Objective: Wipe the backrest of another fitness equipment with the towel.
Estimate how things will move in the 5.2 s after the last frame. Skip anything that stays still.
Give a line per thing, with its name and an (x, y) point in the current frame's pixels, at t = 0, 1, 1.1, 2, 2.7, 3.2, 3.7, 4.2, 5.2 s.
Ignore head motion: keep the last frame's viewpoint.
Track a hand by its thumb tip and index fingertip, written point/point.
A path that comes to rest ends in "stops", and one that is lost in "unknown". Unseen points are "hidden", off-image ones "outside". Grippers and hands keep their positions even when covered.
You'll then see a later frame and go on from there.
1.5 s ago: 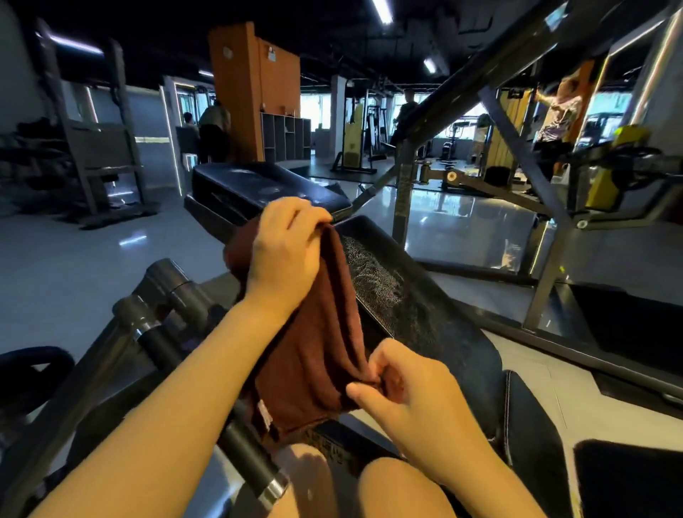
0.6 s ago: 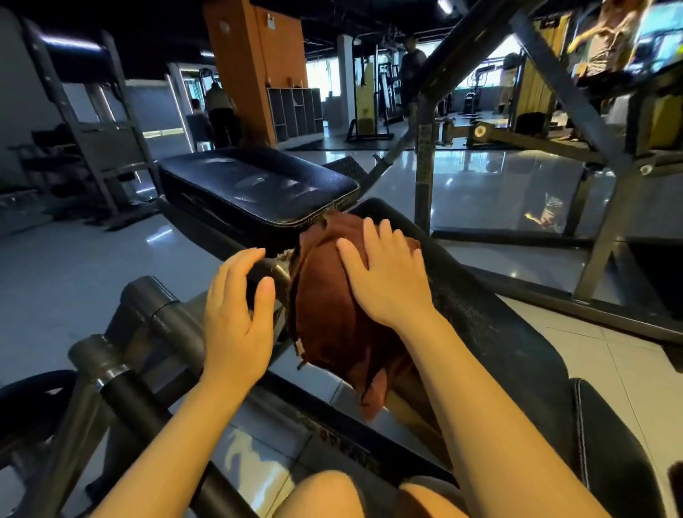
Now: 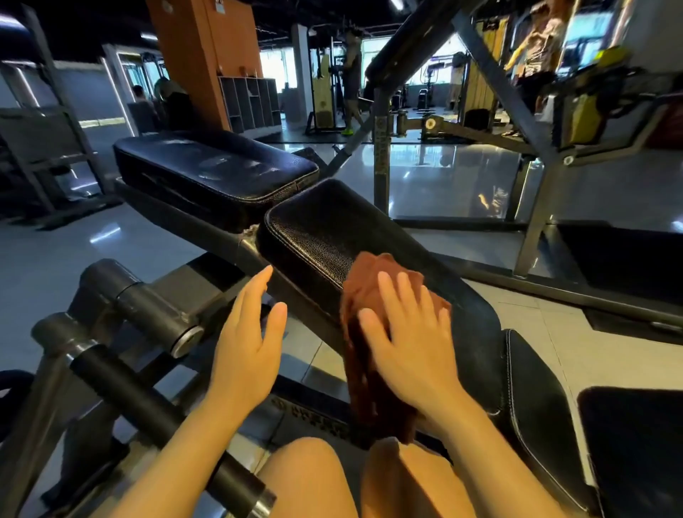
reddish-brown towel: (376, 340) (437, 388) (437, 383) (389, 359) (325, 320) (398, 360) (336, 304) (443, 397) (461, 423)
left hand: (282, 305)/(271, 262) (291, 330)/(281, 284) (280, 340)/(270, 295) (230, 377)/(216, 347) (225, 379)/(213, 343) (257, 382)/(238, 342) (248, 383)/(231, 345) (269, 392)/(241, 355) (307, 418)/(284, 373)
right hand: (366, 306)/(381, 266) (457, 345)/(474, 321) (453, 335)/(466, 313) (374, 349)/(395, 298) (318, 308)/(340, 248) (368, 353)/(400, 292) (310, 263)/(348, 219) (433, 376)/(465, 326) (443, 402)/(463, 349)

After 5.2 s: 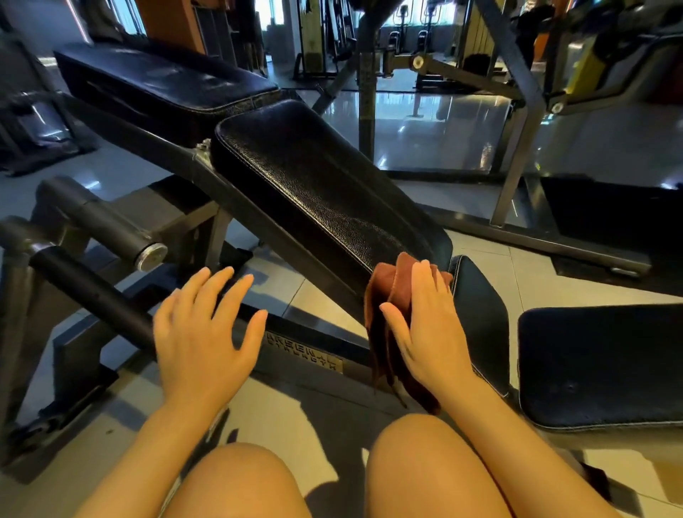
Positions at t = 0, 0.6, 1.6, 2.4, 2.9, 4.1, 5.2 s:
reddish-brown towel: (399, 320) (366, 255) (595, 467) outside (634, 422) (669, 410) outside
left hand: (257, 310)/(239, 277) (309, 282)/(295, 237) (597, 368)/(605, 357) (662, 371)/(664, 316) (510, 349)/(498, 328) (510, 357)/(505, 322) (511, 358)/(514, 324)
right hand: (382, 300)/(408, 261) (348, 179)/(366, 171) (566, 392)/(576, 348) outside (569, 400)/(586, 378) (598, 425)/(599, 386) outside

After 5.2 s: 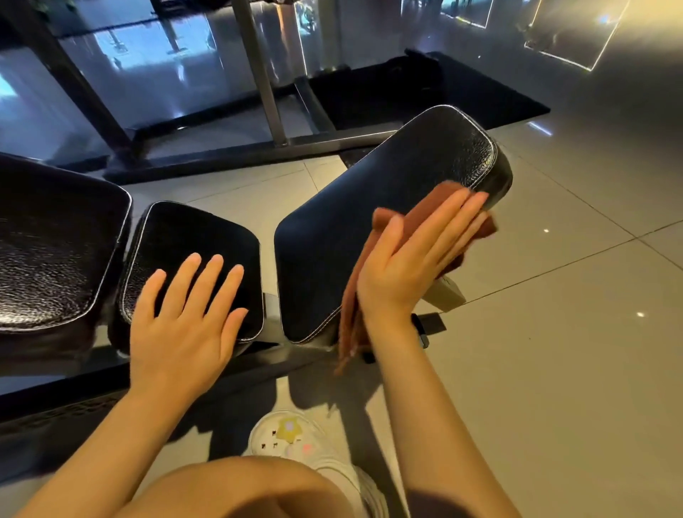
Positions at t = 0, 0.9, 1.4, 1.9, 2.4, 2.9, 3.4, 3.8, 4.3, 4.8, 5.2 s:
reddish-brown towel: (411, 246) (346, 306) (340, 320) (345, 349) (403, 412) (402, 439) (389, 389) (433, 437) (429, 383) (440, 469) (318, 473)
left hand: (234, 299)/(224, 259) (261, 306)/(268, 271) (330, 297)/(313, 276) (288, 336)/(276, 326) (344, 352)/(356, 294) (326, 348)/(335, 356) (200, 322)/(219, 315) (266, 407)/(232, 348) (252, 382)/(270, 359) (271, 422)/(276, 416) (300, 376)/(295, 345)
right hand: (404, 212)/(467, 196) (292, 321)/(286, 282) (377, 317)/(385, 304) (388, 309)/(394, 320) (332, 298)/(337, 317) (406, 387)/(399, 372) (432, 261)/(429, 284) (541, 338)/(484, 292) (568, 294)/(535, 267) (612, 347)/(602, 360) (296, 373)/(273, 360)

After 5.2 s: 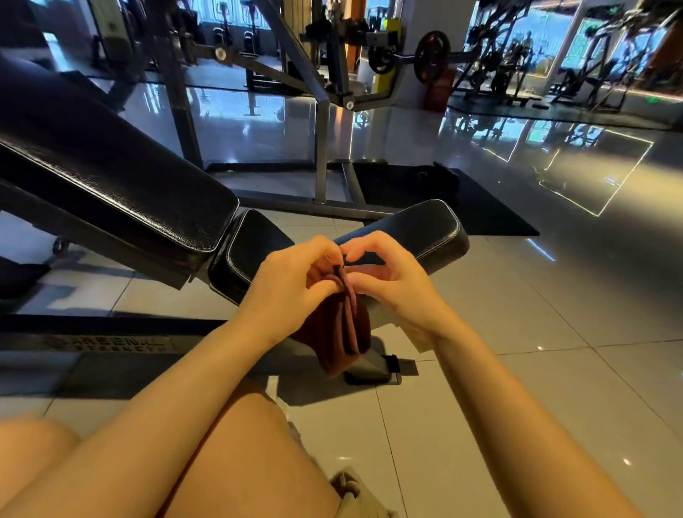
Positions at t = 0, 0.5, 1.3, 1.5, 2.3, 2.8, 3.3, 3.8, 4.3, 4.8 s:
reddish-brown towel: (339, 323) (319, 318) (382, 257) (378, 255) (439, 225) (334, 275) (429, 234) (341, 305) (425, 244) (338, 297)
left hand: (341, 282)/(347, 262) (316, 289)/(314, 281) (320, 251)/(314, 219) (285, 251)/(282, 239) (278, 254)/(272, 240) (276, 254)/(272, 237) (275, 254)/(271, 235) (274, 253)/(273, 236) stops
right hand: (342, 277)/(340, 260) (320, 332)/(333, 294) (354, 259)/(359, 243) (346, 252)/(356, 235) (398, 221)/(426, 201) (297, 291)/(304, 261) (407, 248)/(420, 231) (321, 324)/(322, 296) (393, 251)/(406, 238) (316, 289)/(312, 292)

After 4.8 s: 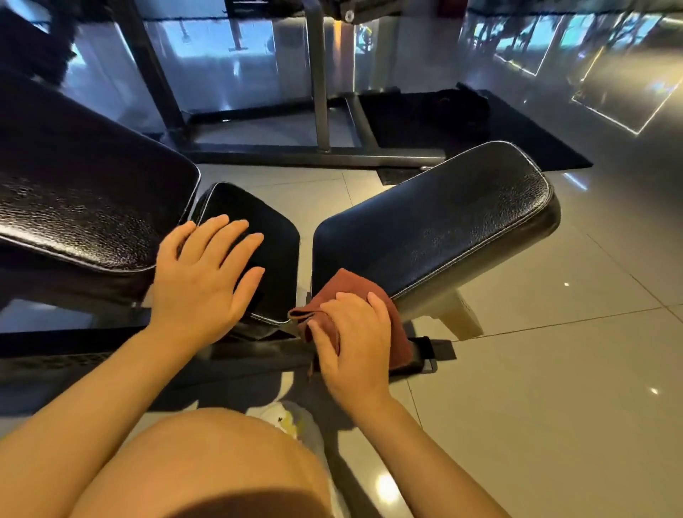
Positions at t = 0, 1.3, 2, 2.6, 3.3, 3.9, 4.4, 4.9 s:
reddish-brown towel: (352, 315) outside outside (46, 168) outside outside outside (131, 173)
left hand: (255, 258)/(251, 230) outside outside outside outside unknown
right hand: (318, 310)/(313, 306) outside outside outside/(36, 120) outside outside outside (94, 158)/(116, 144)

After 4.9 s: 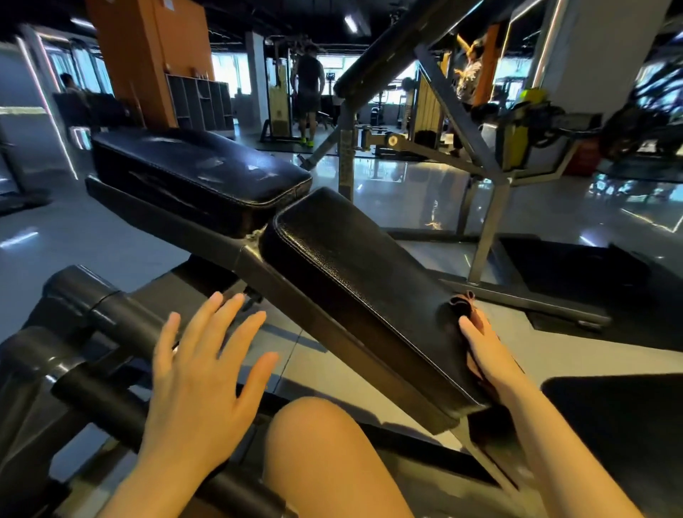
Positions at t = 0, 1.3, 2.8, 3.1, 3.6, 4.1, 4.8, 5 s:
reddish-brown towel: (470, 326) (197, 328) (241, 220) (197, 198) (261, 222) (232, 221) (222, 212) (238, 209)
left hand: (271, 345)/(257, 317) (157, 296)/(162, 266) (101, 213)/(102, 210) (106, 226)/(88, 197) (115, 234)/(95, 198) (111, 248)/(108, 216) (105, 245)/(97, 215) (104, 245)/(101, 218)
right hand: (455, 313)/(453, 300) (199, 289)/(202, 236) (211, 153)/(239, 157) (133, 132)/(138, 122) (206, 155)/(214, 144) (188, 161)/(182, 141) (152, 117)/(162, 97) (229, 145)/(235, 154)

